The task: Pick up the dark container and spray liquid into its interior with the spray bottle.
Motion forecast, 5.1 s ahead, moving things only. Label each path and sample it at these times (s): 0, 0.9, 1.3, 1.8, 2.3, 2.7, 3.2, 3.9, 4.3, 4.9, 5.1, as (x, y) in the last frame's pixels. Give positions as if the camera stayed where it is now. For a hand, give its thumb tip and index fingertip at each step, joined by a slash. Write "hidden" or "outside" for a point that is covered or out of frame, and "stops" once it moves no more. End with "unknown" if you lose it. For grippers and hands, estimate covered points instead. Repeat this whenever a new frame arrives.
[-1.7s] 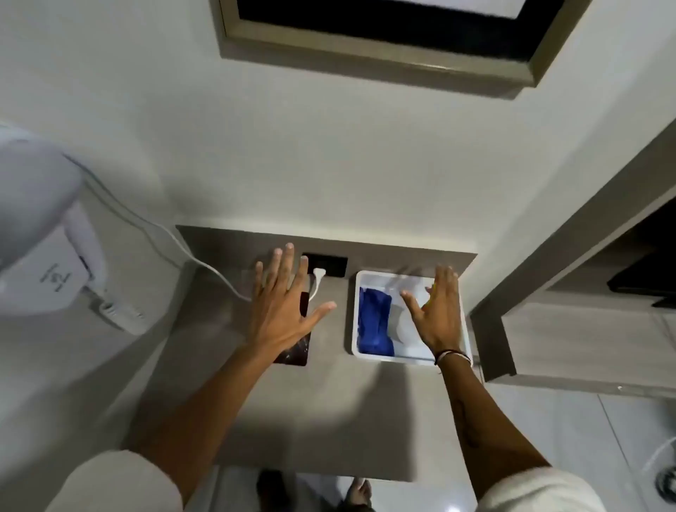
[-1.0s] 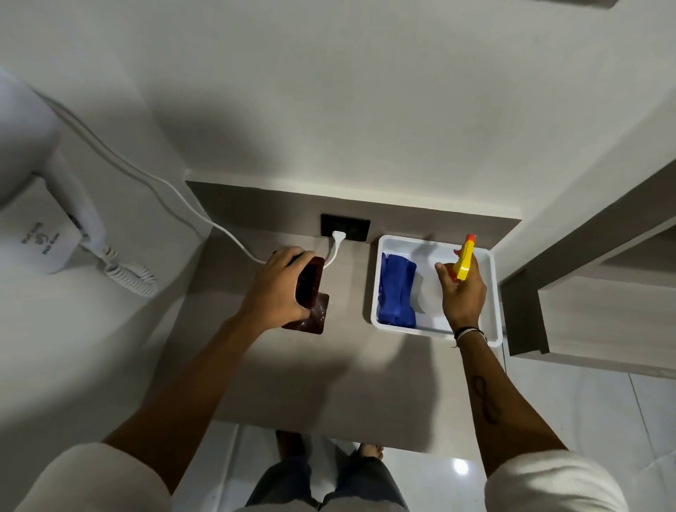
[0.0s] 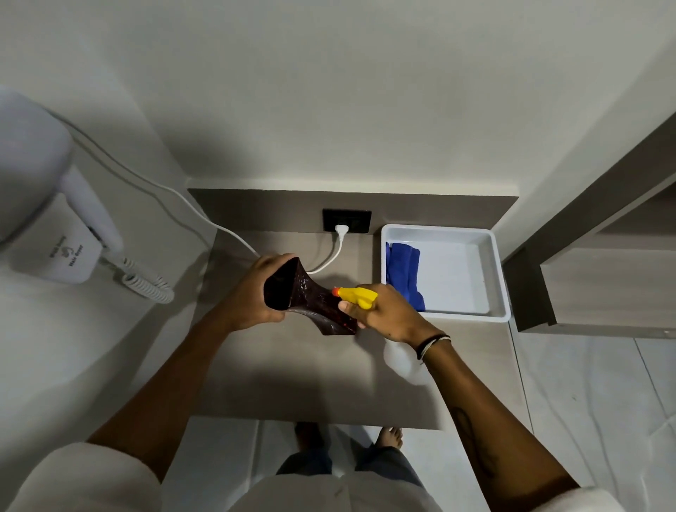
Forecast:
dark red hourglass-shaped vase: (308, 297) (306, 307) (293, 306) (299, 311) (301, 316) (308, 314) (310, 316) (305, 313) (305, 311) (309, 305) (322, 302)
white spray bottle with yellow head: (391, 340) (393, 363) (351, 372) (381, 368) (374, 367) (379, 377) (402, 380) (377, 365) (375, 371) (429, 327) (451, 283)
left hand: (284, 319)/(293, 257) (291, 315)/(278, 271) (272, 336)/(269, 275) (278, 341)/(275, 286) (287, 326)/(276, 277) (285, 340)/(286, 283) (285, 344)/(290, 286) (281, 350)/(283, 290) (277, 344)/(282, 292) (295, 327)/(296, 268) (315, 328)/(313, 266)
right hand: (340, 302)/(339, 297) (345, 322)/(342, 309) (305, 326)/(309, 319) (341, 326)/(354, 335) (359, 314)/(366, 298) (339, 330)/(346, 339) (352, 333)/(367, 340) (346, 316)/(348, 321) (326, 327)/(340, 330) (423, 279)/(435, 285) (448, 251)/(468, 243)

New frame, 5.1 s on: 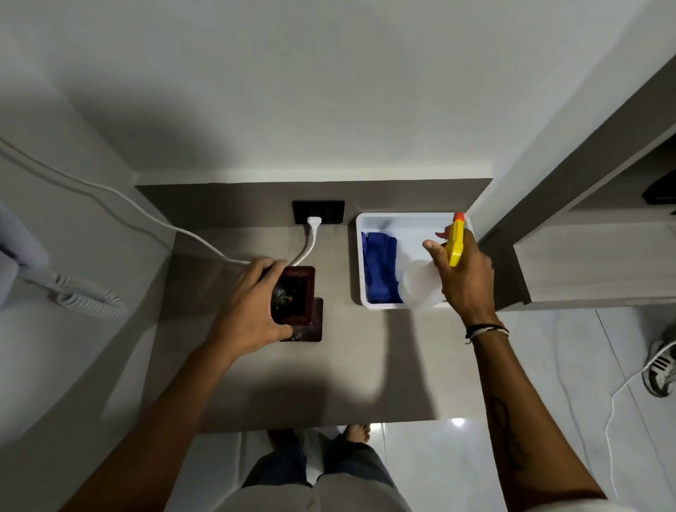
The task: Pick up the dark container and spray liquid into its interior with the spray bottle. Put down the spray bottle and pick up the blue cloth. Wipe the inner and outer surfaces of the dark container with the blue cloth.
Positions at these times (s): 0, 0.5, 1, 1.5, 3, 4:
dark red hourglass-shaped vase: (299, 303) (306, 300) (308, 297) (308, 297) (276, 310) (286, 325)
blue cloth: (380, 267) (380, 267) (380, 267) (377, 251) (314, 305) (350, 331)
left hand: (293, 331)/(287, 264) (308, 329)/(290, 263) (314, 326)/(290, 258) (332, 319)/(295, 254) (263, 338)/(252, 278) (259, 363)/(259, 295)
right hand: (428, 239)/(447, 228) (426, 245)/(445, 227) (370, 276)/(378, 249) (368, 282)/(374, 244) (318, 345)/(322, 300) (348, 344)/(364, 306)

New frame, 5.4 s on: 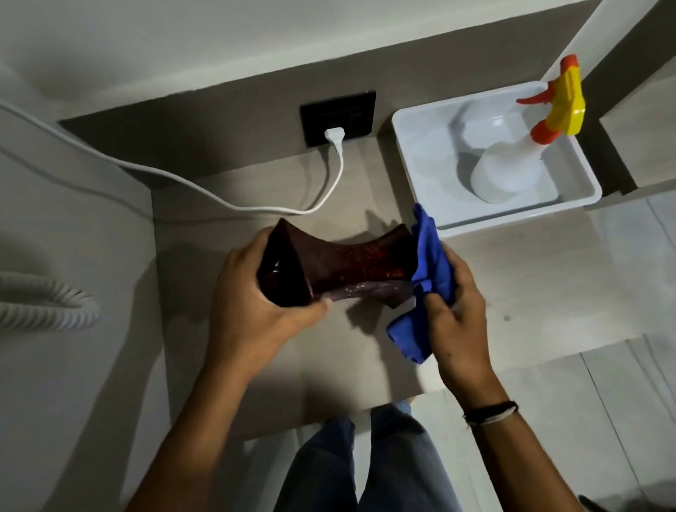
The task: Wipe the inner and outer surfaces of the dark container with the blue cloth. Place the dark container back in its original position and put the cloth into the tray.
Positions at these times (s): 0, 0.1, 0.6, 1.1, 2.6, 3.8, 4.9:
dark red hourglass-shaped vase: (343, 267) (341, 270) (349, 264) (375, 266) (364, 266) (352, 259) (385, 215)
blue cloth: (426, 285) (433, 278) (422, 269) (326, 268) (424, 276) (376, 247) (426, 165)
left hand: (329, 306)/(303, 244) (315, 262)/(280, 223) (339, 333)/(284, 208) (332, 302)/(315, 240) (378, 350)/(304, 195) (327, 304)/(305, 216) (424, 210)/(356, 172)
right hand: (427, 296)/(439, 246) (435, 289)/(441, 242) (429, 280)/(422, 236) (368, 343)/(360, 262) (426, 284)/(413, 243) (383, 306)/(388, 244) (424, 195)/(428, 161)

